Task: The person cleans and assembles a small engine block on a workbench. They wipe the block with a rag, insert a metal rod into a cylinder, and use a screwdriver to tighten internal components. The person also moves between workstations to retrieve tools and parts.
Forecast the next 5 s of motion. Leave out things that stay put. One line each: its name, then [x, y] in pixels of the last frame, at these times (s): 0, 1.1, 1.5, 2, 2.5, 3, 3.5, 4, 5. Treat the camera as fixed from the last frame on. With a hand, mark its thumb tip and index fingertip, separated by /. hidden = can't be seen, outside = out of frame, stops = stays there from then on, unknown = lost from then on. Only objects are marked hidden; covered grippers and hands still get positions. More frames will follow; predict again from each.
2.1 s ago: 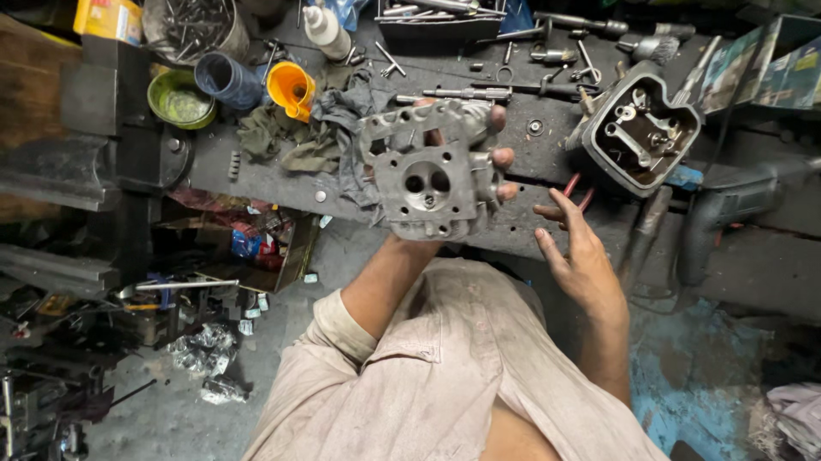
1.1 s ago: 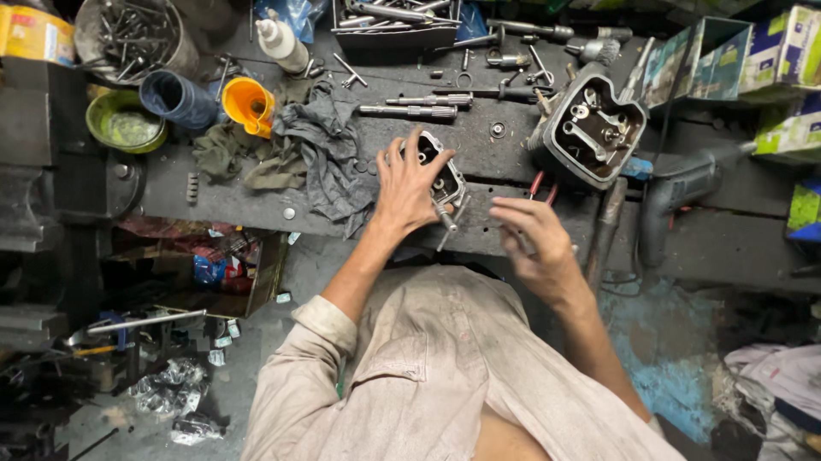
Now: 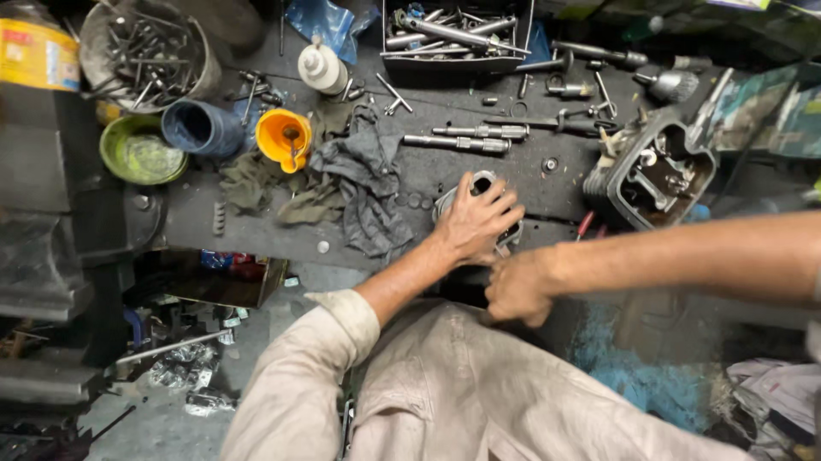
steel T-handle tap wrench: [499, 255] [493, 263] [502, 268] [496, 261] [503, 273] [494, 262] [501, 272] [493, 258] [495, 259]
left hand: [499, 259]/[518, 208] [476, 268]/[513, 212] [485, 265]/[512, 214] [481, 267]/[512, 210] [489, 262]/[511, 212] [480, 267]/[512, 211] [492, 263]/[514, 211] stops
right hand: [534, 319]/[492, 318] [505, 332]/[485, 320] [518, 281]/[538, 272] [510, 323]/[468, 314] [519, 287]/[538, 285] [509, 329]/[489, 324] [519, 285]/[541, 284] [503, 320]/[489, 314] [514, 322]/[477, 318]

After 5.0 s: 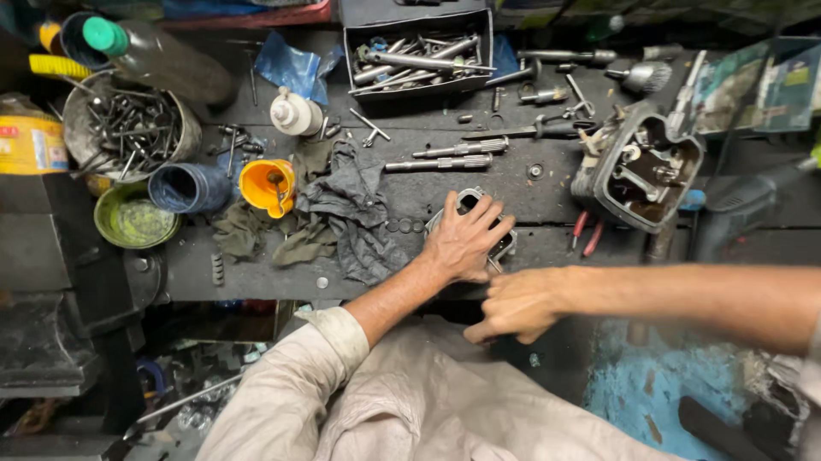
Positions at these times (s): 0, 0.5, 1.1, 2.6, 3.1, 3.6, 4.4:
small grey metal cylinder head: [472, 229] [472, 230] [472, 229] [476, 221] [479, 225] [479, 220] [485, 218]
steel T-handle tap wrench: [496, 269] [509, 282] [499, 267] [520, 267] [522, 275] [519, 275] [527, 272]
left hand: [489, 274]/[507, 217] [495, 269]/[505, 215] [493, 273]/[506, 212] [504, 259]/[516, 198] [512, 263]/[514, 209] [509, 260]/[518, 206] [518, 257]/[521, 209]
right hand: [524, 330]/[486, 331] [531, 281]/[553, 281] [522, 329]/[500, 323] [539, 311]/[550, 310] [542, 324]/[552, 312] [539, 263]/[562, 286] [564, 333]/[558, 318]

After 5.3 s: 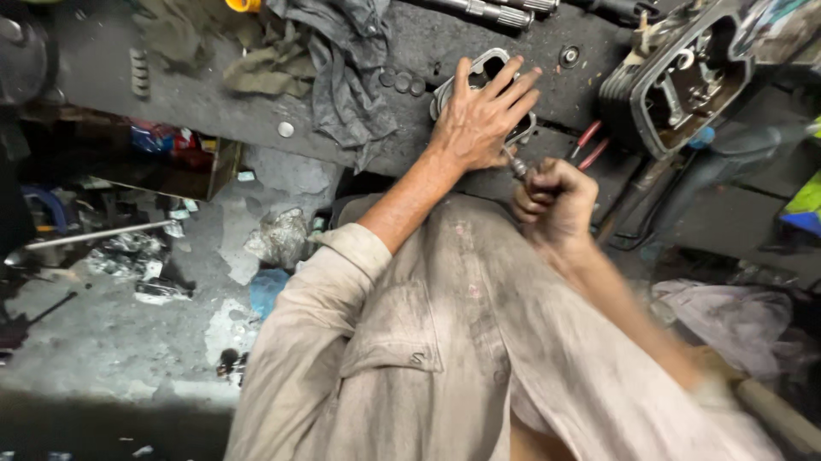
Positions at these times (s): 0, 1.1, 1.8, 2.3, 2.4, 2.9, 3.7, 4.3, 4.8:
small grey metal cylinder head: [485, 101] [484, 97] [482, 81] [486, 85] [485, 88] [490, 61] [478, 101] [489, 105] [481, 108]
steel T-handle tap wrench: [518, 166] [515, 162] [526, 152] [522, 153] [517, 160] [538, 146] hidden hidden hidden
left hand: [508, 156]/[531, 94] [499, 155]/[533, 88] [502, 139]/[539, 61] [503, 143]/[537, 75] [499, 148]/[537, 79] [509, 114]/[560, 39] [484, 149]/[544, 85] [490, 162]/[531, 97] [492, 162]/[519, 90]
right hand: [541, 166]/[528, 170] [496, 197]/[503, 205] [541, 223]/[517, 197] [519, 213]/[547, 206] [491, 202]/[511, 203] [564, 138]/[563, 167] [517, 246]/[489, 221] [517, 223]/[498, 216] [502, 185]/[530, 189]

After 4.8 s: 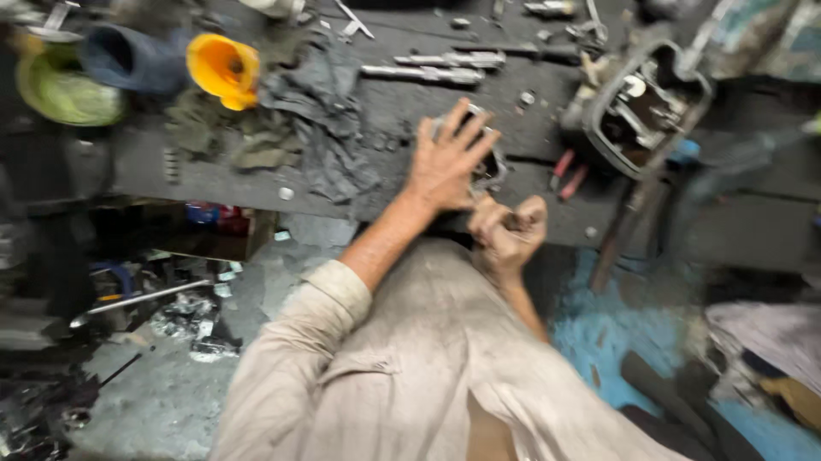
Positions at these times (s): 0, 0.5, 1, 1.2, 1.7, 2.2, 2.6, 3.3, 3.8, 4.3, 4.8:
right hand: [485, 221]/[510, 222] [503, 267]/[481, 257] [487, 253]/[472, 252] [481, 230]/[504, 228] [486, 278]/[433, 263] [478, 260]/[445, 259] [492, 214]/[525, 217] [508, 258]/[479, 260] [469, 235]/[487, 221] [507, 257]/[469, 258] [475, 257]/[453, 256]

